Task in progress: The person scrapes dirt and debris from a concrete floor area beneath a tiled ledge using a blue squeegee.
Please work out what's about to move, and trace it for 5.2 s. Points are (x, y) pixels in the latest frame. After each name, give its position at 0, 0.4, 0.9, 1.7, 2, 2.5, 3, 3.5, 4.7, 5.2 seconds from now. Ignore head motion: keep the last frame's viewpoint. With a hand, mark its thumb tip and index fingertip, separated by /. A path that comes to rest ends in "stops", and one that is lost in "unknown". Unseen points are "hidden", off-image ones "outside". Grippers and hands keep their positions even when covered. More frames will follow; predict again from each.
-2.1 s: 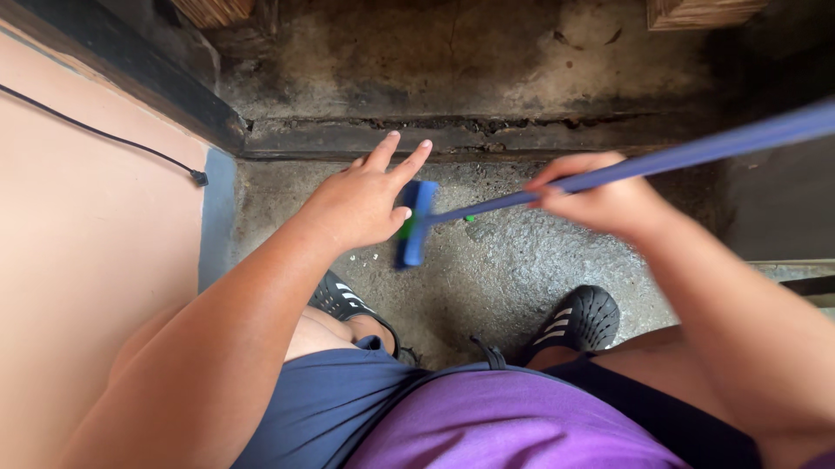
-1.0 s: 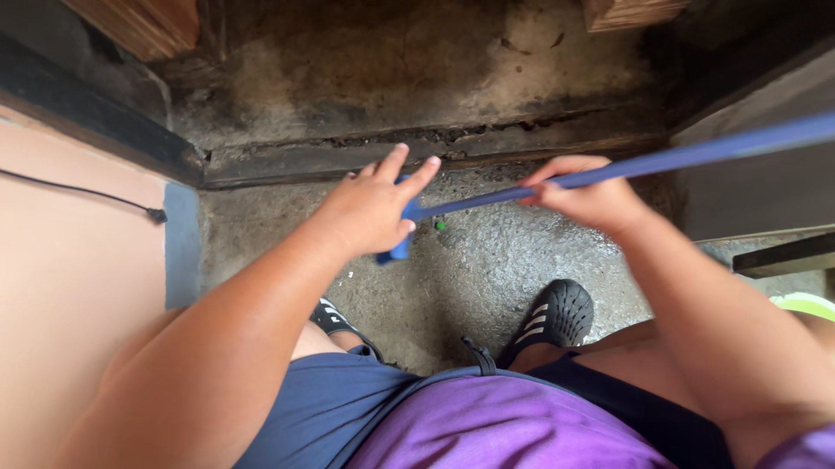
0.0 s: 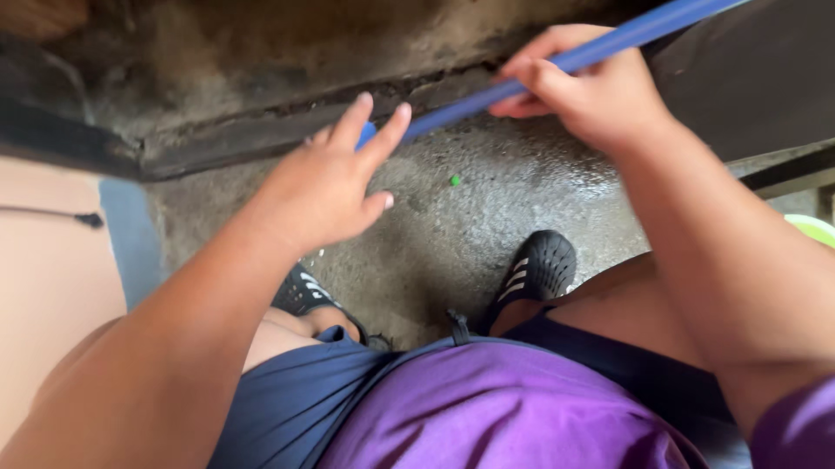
blue long-handled scrub brush: (555, 68) (380, 41) (284, 64) (245, 90) (300, 79) (348, 136) (381, 161) (597, 163) (800, 191) (800, 275)
left hand: (385, 206)/(402, 112) (299, 196)/(264, 90) (247, 228)/(233, 164) (224, 206)/(176, 144) (205, 191)/(140, 101) (250, 220)/(207, 138) (286, 210)/(226, 94) (378, 242)/(367, 131) (588, 207)/(664, 103) (663, 231)/(785, 149)
right hand: (527, 66)/(516, 73) (341, 23)/(329, 27) (206, 61)/(210, 61) (137, 86)/(145, 85) (216, 85)/(216, 82) (304, 121)/(294, 105) (321, 164)/(302, 145) (539, 168)/(517, 145) (773, 162)/(743, 160) (762, 228)/(735, 219)

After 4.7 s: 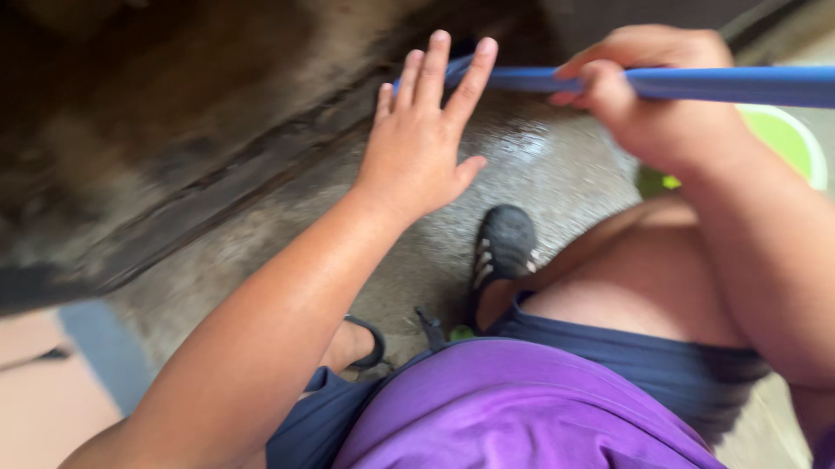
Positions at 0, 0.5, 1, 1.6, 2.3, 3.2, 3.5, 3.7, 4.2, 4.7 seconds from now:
blue long-handled scrub brush: (639, 82) (689, 158) (676, 135) (693, 129) (685, 97) (611, 88) (644, 81) (634, 80) (614, 77) (592, 119)
left hand: (482, 166)/(490, 45) (566, 160)/(628, 42) (575, 165)/(643, 48) (558, 176)/(617, 62) (552, 175)/(596, 63) (456, 191)/(493, 85) (480, 160)/(513, 45) (473, 171)/(519, 67) (457, 169)/(507, 82) (463, 140)/(523, 61)
right hand: (601, 65)/(583, 71) (637, 127)/(616, 126) (643, 104)/(624, 102) (657, 95)/(635, 91) (638, 67)/(619, 64) (600, 67)/(577, 70) (692, 59)/(664, 61) unknown

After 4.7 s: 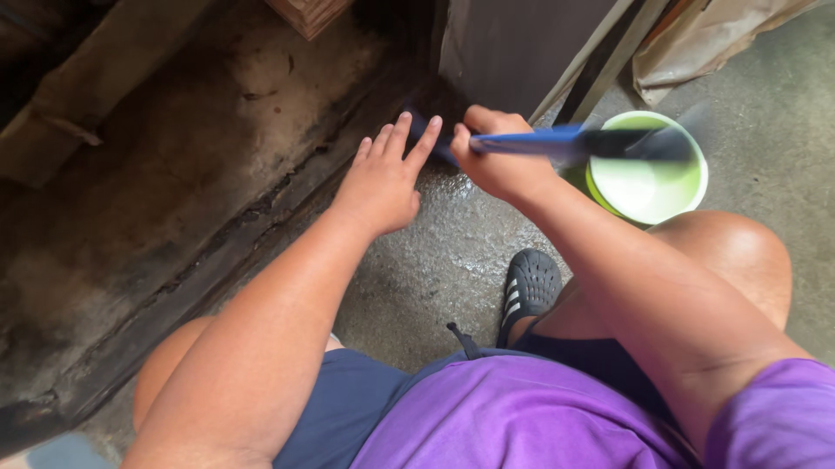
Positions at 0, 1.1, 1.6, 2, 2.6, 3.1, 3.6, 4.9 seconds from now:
blue long-handled scrub brush: (509, 143) hidden (433, 149) (478, 118) (443, 111) (354, 155) (427, 149) (580, 119)
left hand: (408, 192)/(435, 115) (366, 221)/(387, 142) (377, 223)/(394, 141) (336, 214)/(353, 135) (293, 215)/(284, 139) (227, 293)/(209, 223) (268, 266)/(246, 197) (425, 237)/(431, 175)

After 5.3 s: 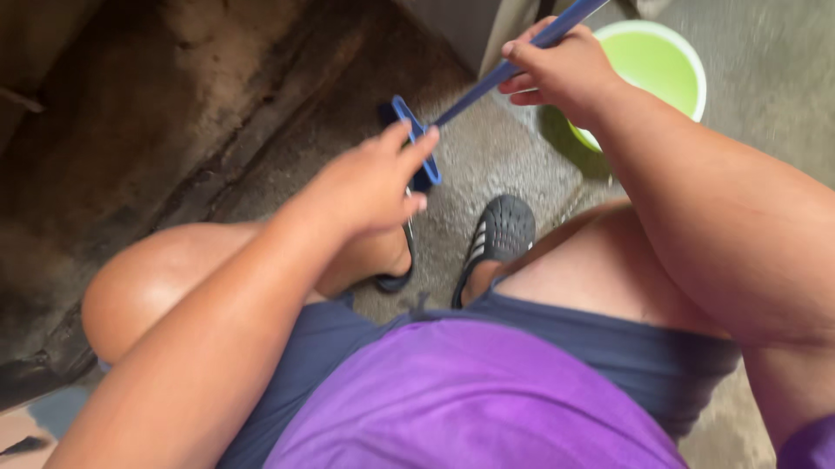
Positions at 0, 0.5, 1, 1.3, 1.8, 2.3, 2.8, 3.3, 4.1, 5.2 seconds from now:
blue long-handled scrub brush: (515, 63) (541, 104) (455, 80) (415, 68) (370, 62) (354, 143) (309, 148) (321, 156) (390, 151) (304, 240)
left hand: (421, 205)/(432, 129) (420, 195)/(437, 108) (382, 181)/(390, 99) (293, 195)/(287, 125) (261, 235)/(229, 158) (289, 247)/(258, 165) (211, 279)/(150, 200) (149, 328)/(79, 257) (174, 313)/(118, 234) (123, 325)/(64, 255)
right hand: (511, 46)/(520, 50) (598, 66)/(592, 81) (502, 43)/(503, 55) outside/(438, 17) (333, 87)/(343, 81) (333, 178)/(361, 179) (273, 172)/(283, 174) (296, 167)/(301, 173) (365, 148)/(374, 157) (227, 309)/(235, 308)

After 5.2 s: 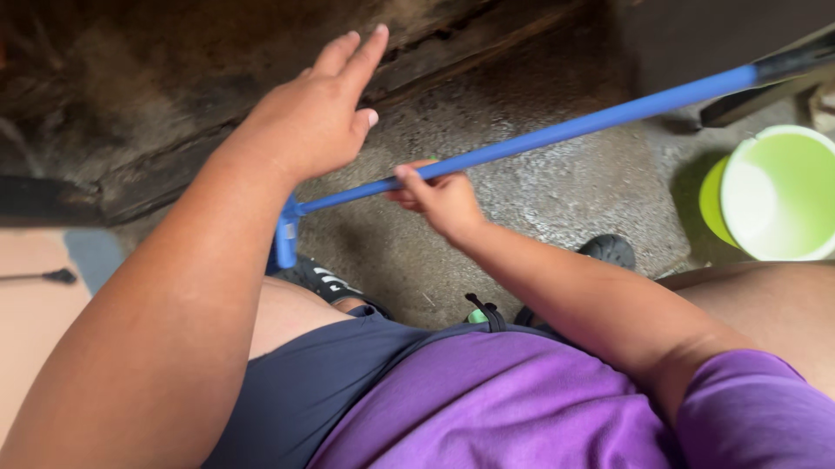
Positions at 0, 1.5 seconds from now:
blue long-handled scrub brush: (502, 149) (451, 176)
left hand: (368, 121)/(376, 31) (309, 147)/(308, 67)
right hand: (404, 168)/(400, 172) (326, 200)/(321, 198)

